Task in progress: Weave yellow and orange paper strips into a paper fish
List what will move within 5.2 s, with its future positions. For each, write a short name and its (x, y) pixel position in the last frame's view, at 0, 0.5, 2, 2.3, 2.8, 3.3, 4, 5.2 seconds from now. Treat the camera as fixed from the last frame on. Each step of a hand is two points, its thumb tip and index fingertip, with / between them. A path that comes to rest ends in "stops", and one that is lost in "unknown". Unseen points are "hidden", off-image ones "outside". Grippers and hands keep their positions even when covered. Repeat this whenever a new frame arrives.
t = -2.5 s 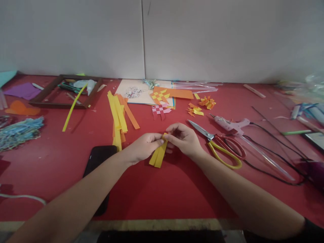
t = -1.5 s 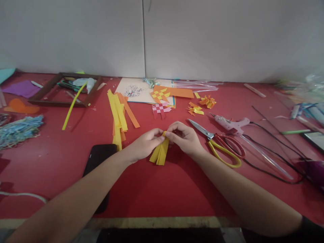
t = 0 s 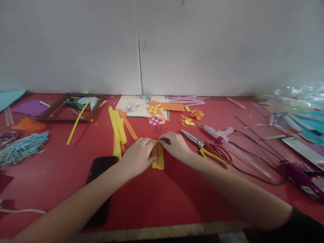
folded yellow paper strip: (160, 156) (167, 156) (171, 156) (171, 156) (171, 154) (164, 153) stops
right hand: (161, 141)/(158, 142) (165, 140)/(163, 141) (161, 157)/(158, 150) (161, 157)/(158, 150) (172, 157)/(168, 148) (165, 156)/(162, 149) (162, 159)/(158, 150) (167, 148)/(163, 145)

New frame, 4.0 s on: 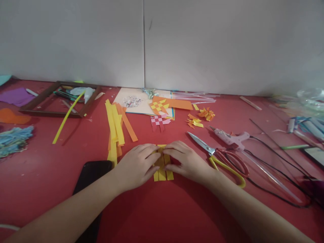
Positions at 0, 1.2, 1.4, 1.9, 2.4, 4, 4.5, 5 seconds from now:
pile of yellow paper strips: (114, 128) (114, 128) (114, 128) (116, 131) (117, 135) (112, 135) (110, 137) (110, 139)
left hand: (158, 166)/(161, 155) (151, 160)/(158, 152) (126, 128)/(130, 123) (111, 122)/(107, 116) (121, 121)/(111, 114) (111, 122)/(115, 118) (114, 121)/(117, 121) (118, 120)/(114, 118)
right hand: (164, 166)/(161, 155) (172, 155)/(168, 151) (176, 148)/(173, 150) (174, 149)/(170, 151) (174, 150)/(170, 152) (124, 120)/(128, 115) unknown

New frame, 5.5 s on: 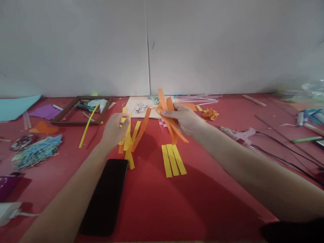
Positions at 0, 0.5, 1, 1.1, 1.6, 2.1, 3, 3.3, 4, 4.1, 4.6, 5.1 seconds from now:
pile of yellow paper strips: (128, 139) (129, 132) stops
orange paper strip: (173, 118) (172, 115) (201, 112) (198, 117) (193, 144) (194, 165) (191, 151) (192, 145) (181, 158) (178, 159) (181, 155) (180, 150)
orange paper strip: hidden hidden hidden hidden (189, 146) (180, 163) (155, 162) (156, 173) stops
orange paper strip: hidden hidden hidden hidden (181, 142) (171, 152) (153, 135) (152, 141) stops
orange paper strip: (142, 130) (142, 109) (118, 126) (127, 122) (126, 136) stops
left hand: (130, 119)/(131, 118) (147, 120)/(147, 121) (130, 120)/(127, 110) (134, 125)/(130, 114) (174, 134)/(178, 143) (174, 145)/(172, 144) (165, 144)/(163, 143) (184, 169)/(183, 156) (173, 155)/(171, 150) (175, 156)/(172, 149) (171, 158)/(177, 148) (171, 148)/(170, 138)
right hand: (160, 111)/(161, 108) (161, 107)/(162, 104) (188, 106)/(189, 105) (187, 113)/(187, 111) (179, 144)/(179, 135) (182, 148)/(179, 153) (189, 144)/(191, 144) (192, 142)/(193, 143) (188, 159)/(187, 161) (189, 158)/(182, 160) (185, 158)/(179, 154) (186, 154)/(187, 141)

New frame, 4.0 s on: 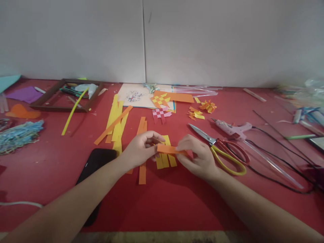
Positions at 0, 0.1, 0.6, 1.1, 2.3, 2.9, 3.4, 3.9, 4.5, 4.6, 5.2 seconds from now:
orange paper strip: (171, 150) (168, 151) (172, 147) (171, 142) (168, 137) (158, 168) (157, 178) (155, 159) (158, 148) (158, 147) (157, 145)
left hand: (164, 147)/(162, 142) (165, 148)/(163, 141) (161, 150)/(168, 140) (162, 139)/(162, 129) (156, 137)/(158, 132) (170, 157)/(167, 161) (170, 162)/(167, 166) (162, 143)/(159, 149) (156, 130)/(154, 136) (155, 131)/(155, 136) (156, 142)/(156, 129)
right hand: (179, 151)/(177, 153) (180, 151)/(172, 153) (176, 151)/(169, 146) (177, 146)/(179, 132) (184, 135)/(188, 132) (173, 155)/(171, 149) (171, 160)/(174, 161) (174, 159)/(178, 160) (172, 145)/(170, 140) (169, 148)/(168, 143) (168, 154)/(165, 152)

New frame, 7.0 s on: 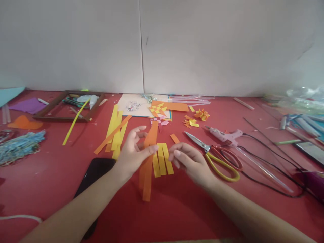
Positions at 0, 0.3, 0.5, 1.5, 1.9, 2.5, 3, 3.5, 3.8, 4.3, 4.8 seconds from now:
orange paper strip: (149, 162) (156, 180) (155, 174) (170, 156) (164, 160) (168, 148) (169, 158) (165, 155) (169, 151) (166, 146) (167, 144)
orange paper strip: (143, 165) (153, 165) (152, 165) (143, 171) stops
left hand: (157, 145)/(147, 129) (171, 165)/(163, 143) (163, 150)/(162, 144) (169, 164)/(168, 154) (163, 150)/(165, 152) (157, 146)/(154, 143) (160, 151)/(164, 146) (165, 153)/(169, 150) (161, 148)/(165, 142) (157, 146)/(159, 141) (156, 144)/(158, 140)
right hand: (173, 151)/(171, 154) (167, 157)/(168, 162) (171, 154)/(172, 160) (182, 143)/(189, 147) (174, 162)/(172, 159) (180, 156)/(178, 150) (172, 163)/(164, 158) (171, 164)/(164, 161) (173, 156)/(173, 146) (178, 145)/(178, 145) (175, 147)/(177, 141)

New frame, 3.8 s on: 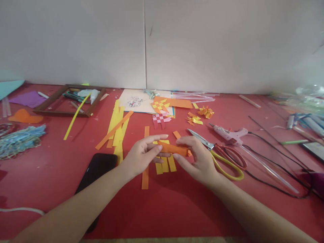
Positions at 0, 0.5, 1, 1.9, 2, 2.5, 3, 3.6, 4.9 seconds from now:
orange paper strip: (173, 148) (169, 143) (170, 142) (171, 145) (174, 152) (164, 186) (169, 154) (185, 137) (188, 138)
orange paper strip: (145, 173) (145, 173) (145, 173) (145, 173) (145, 173) (145, 173) (145, 173) (144, 163) (138, 176)
left hand: (163, 145)/(168, 139) (160, 143)/(162, 138) (158, 141)/(161, 137) (161, 149)/(163, 143) (166, 162)/(169, 153) (169, 168)/(161, 174) (166, 145)/(162, 155) (146, 143)/(145, 134) (140, 139)/(140, 136)
right hand: (176, 153)/(176, 143) (181, 143)/(181, 142) (179, 144)/(180, 138) (185, 138)/(185, 139) (185, 140)/(185, 142) (169, 166)/(173, 167) (169, 157)/(172, 155) (184, 139)/(187, 131) (187, 141)/(183, 137)

